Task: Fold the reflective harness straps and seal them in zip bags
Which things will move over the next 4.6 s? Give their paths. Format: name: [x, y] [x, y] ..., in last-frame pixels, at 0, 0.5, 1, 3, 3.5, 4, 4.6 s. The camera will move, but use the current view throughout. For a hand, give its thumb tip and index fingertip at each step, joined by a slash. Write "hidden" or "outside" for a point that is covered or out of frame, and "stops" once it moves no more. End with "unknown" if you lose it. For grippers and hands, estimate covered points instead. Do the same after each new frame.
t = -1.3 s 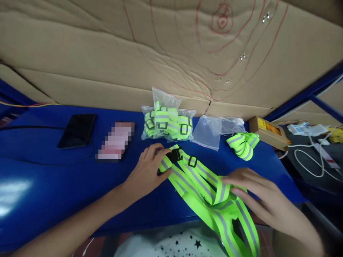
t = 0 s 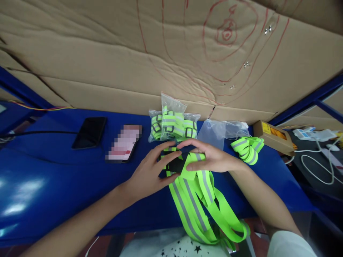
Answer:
neon green reflective harness with black buckle: [201, 191] [198, 194] [190, 198] [177, 159] [188, 184] [187, 186] [191, 182]
left hand: [174, 169]/[181, 155] [173, 170]/[177, 158] [171, 169]/[174, 160] unknown
right hand: [187, 171]/[177, 149] [183, 164]/[176, 158] [199, 154]/[186, 151] [329, 134]/[316, 136] [256, 150]/[258, 133] [210, 166]/[200, 145] [221, 153]/[207, 130]

